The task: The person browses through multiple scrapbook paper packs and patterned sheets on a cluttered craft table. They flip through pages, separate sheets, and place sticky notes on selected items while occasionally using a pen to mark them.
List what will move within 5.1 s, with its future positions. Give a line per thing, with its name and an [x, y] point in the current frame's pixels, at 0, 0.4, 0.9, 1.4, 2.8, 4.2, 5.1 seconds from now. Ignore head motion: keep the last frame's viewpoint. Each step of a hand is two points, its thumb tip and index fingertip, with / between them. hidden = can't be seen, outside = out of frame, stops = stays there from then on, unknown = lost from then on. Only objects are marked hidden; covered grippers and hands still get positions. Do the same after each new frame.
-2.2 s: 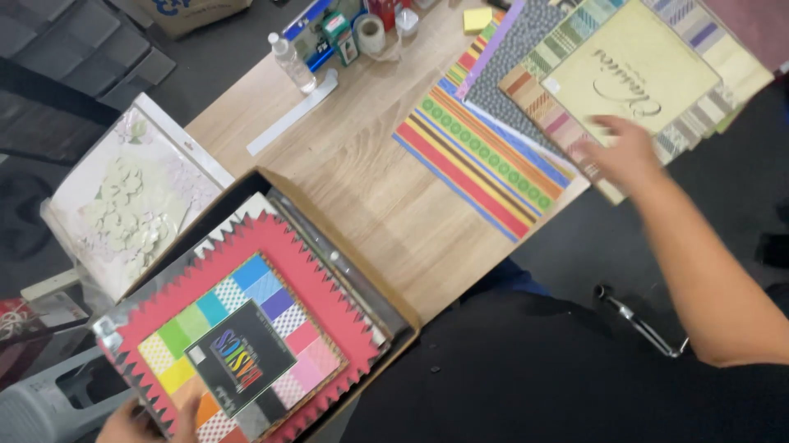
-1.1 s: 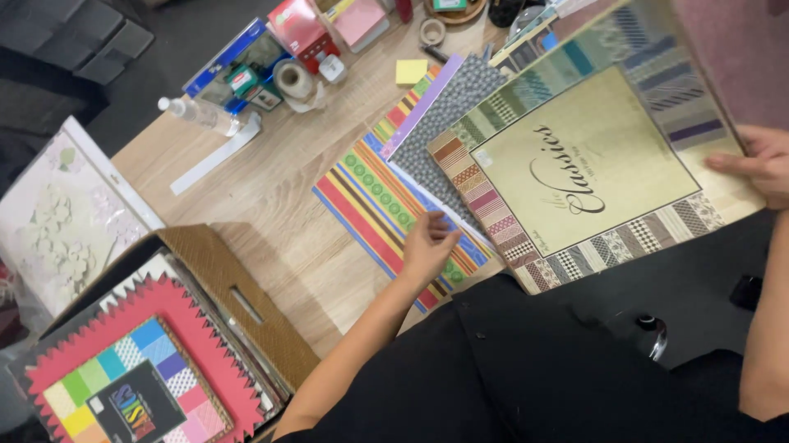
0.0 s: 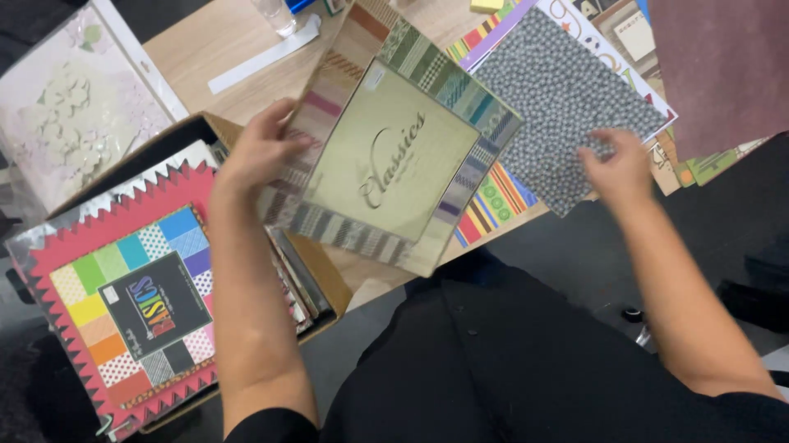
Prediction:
Classics scrapbook paper pad: [392, 150] [335, 217] [401, 188] [415, 195] [415, 195] [415, 195] [415, 178]
gray dotted paper with purple sheets: [573, 108] [548, 114] [564, 90] [592, 102] [568, 44] [192, 94] [192, 94]
left hand: [310, 145]/[317, 119] [232, 159]/[253, 150] [349, 131]/[357, 121] [474, 112]/[435, 28] [447, 80]/[458, 53] [323, 184]/[298, 140] [452, 265]/[438, 254]
right hand: [580, 149]/[591, 135] [602, 126]/[655, 86] [645, 112]/[657, 103] [698, 142]/[709, 129] [601, 97]/[619, 89] [492, 143]/[488, 136] [533, 178]/[535, 160]

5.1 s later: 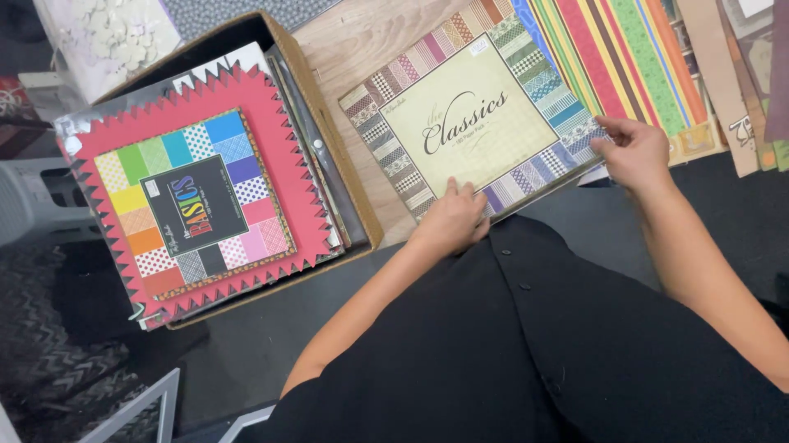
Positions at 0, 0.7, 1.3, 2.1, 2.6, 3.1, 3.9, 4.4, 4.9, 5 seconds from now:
Classics scrapbook paper pad: [466, 121] [399, 105] [383, 114] [392, 122] [386, 142] [390, 143] [448, 130] [449, 123] [373, 292] [373, 292]
green patchwork Paper Pack: hidden [494, 124] [487, 122] [543, 116] [539, 103] [541, 104] [663, 83] [699, 74] [452, 90] [398, 93]
left hand: [487, 219]/[475, 206] [234, 73]/[258, 82] [323, 133]/[307, 110] [436, 198]/[411, 158] [448, 204]/[401, 154] [447, 207]/[410, 162] [457, 228]/[442, 178] [426, 215]/[434, 200] [424, 199]/[373, 158] [345, 200]/[305, 181]
right hand: [591, 139]/[597, 121] [604, 78]/[607, 39] [568, 66]/[581, 42] [619, 106]/[613, 95] [611, 123]/[625, 102] [607, 129]/[620, 116] [708, 139]/[725, 122] [750, 128]/[759, 100] unknown

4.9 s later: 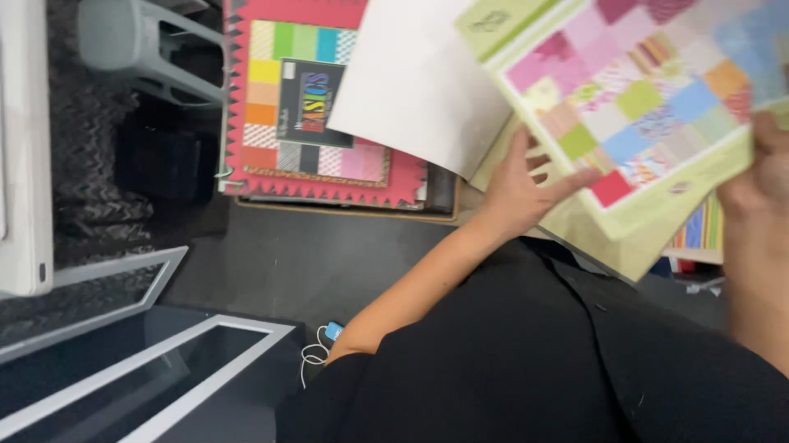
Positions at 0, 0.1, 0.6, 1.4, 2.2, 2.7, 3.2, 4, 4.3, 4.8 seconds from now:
Classics scrapbook paper pad: [561, 215] [561, 215] [568, 133] [613, 132] [613, 140] [603, 119] [561, 104] [603, 115] [629, 116] [595, 117]
green patchwork Paper Pack: [614, 99] [558, 79] [208, 124] [268, 105] [328, 92] stops
mustard and teal paper sheets: hidden hidden hidden hidden hidden [776, 111] [776, 111] [765, 188] outside [778, 139]
left hand: [587, 178]/[528, 123] [505, 145]/[461, 113] [222, 204]/[176, 214] [273, 182]/[198, 204] [548, 224]/[559, 186] [645, 244]/[635, 190] outside [770, 102]/[774, 89] [758, 165]/[742, 131] [738, 166]/[714, 141]

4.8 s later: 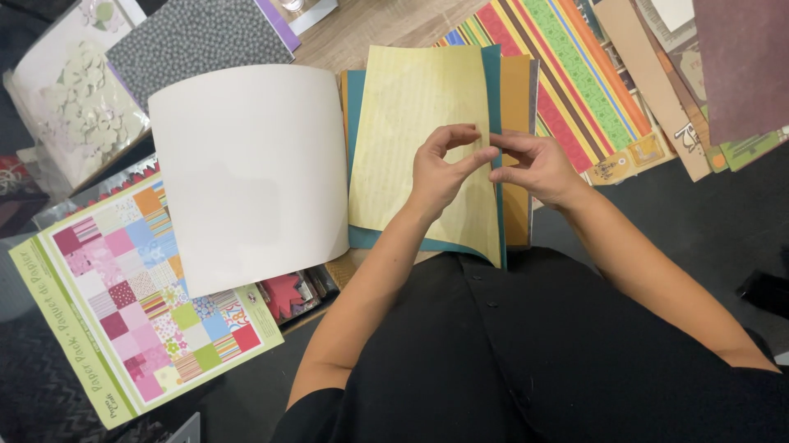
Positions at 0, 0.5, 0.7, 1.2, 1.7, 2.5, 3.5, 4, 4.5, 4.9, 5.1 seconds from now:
Classics scrapbook paper pad: [392, 158] [369, 156] [353, 157] [361, 120] [376, 162] [395, 128] [376, 150] [393, 144] [393, 137] [382, 153] [379, 156]
mustard and teal paper sheets: [505, 117] [472, 138] [453, 139] [487, 120] [464, 157] [464, 171] outside hidden hidden hidden hidden
plain gray-brown paper sheet: hidden hidden hidden hidden hidden [493, 121] [493, 121] [493, 121] [493, 121] [462, 139] [459, 142]
left hand: [496, 150]/[476, 134] [326, 125]/[319, 117] [209, 146]/[158, 98] [417, 160]/[409, 139] [343, 160]/[337, 156] [382, 168]/[393, 156] [344, 185]/[308, 138] [350, 183]/[317, 139] [346, 178]/[316, 130] [330, 193]/[297, 146] [331, 202]/[296, 157]
right hand: [495, 174]/[494, 138] [532, 122]/[532, 136] [519, 134]/[518, 130] [453, 180]/[431, 152] [492, 114]/[500, 62] [470, 188]/[475, 140] outside unknown

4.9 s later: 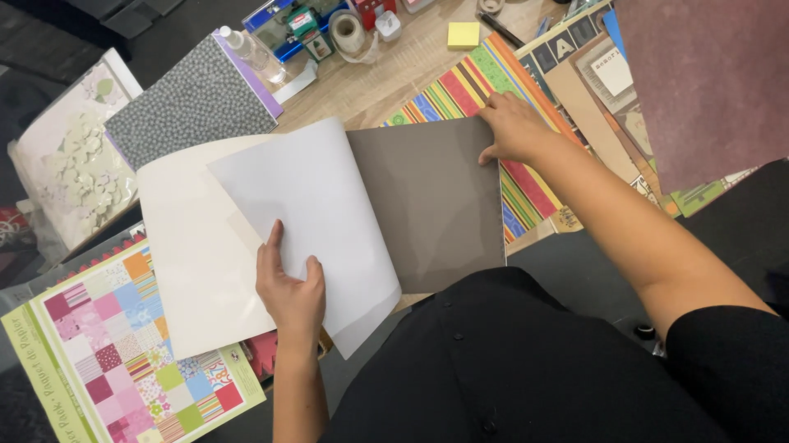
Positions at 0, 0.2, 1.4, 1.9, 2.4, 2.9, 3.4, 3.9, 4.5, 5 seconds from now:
Classics scrapbook paper pad: [357, 221] [355, 225] [415, 201] [429, 192] [425, 184] [428, 191] [428, 198] [432, 191] [412, 204] [413, 204]
left hand: [310, 263]/[277, 222] [310, 269]/[277, 231] [295, 265]/[264, 226] [313, 265]/[280, 227] [336, 244]/[306, 207] [353, 240]/[323, 205] [319, 268]/[287, 230] [379, 245]/[365, 224] [270, 251]/[266, 242] [345, 233]/[345, 212]

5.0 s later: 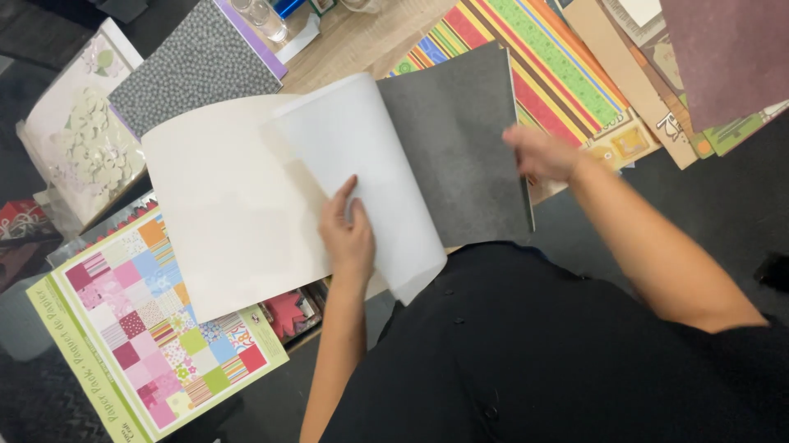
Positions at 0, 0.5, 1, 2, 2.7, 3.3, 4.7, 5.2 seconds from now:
Classics scrapbook paper pad: [425, 166] [440, 155] [417, 153] [436, 153] [423, 156] [419, 150] [411, 160] [420, 155]
left hand: [356, 198]/[355, 177] [325, 204]/[308, 187] [262, 243]/[251, 220] [320, 212]/[301, 184] [300, 227]/[278, 178] [443, 186]/[443, 158] [416, 169]/[421, 167] [234, 221]/[235, 221]
right hand: [503, 133]/[489, 134] [461, 160]/[453, 122] [499, 110]/[492, 54] [472, 139]/[462, 95] [504, 98]/[524, 49] [505, 130]/[501, 113] [492, 160]/[484, 142] [520, 145]/[522, 142]

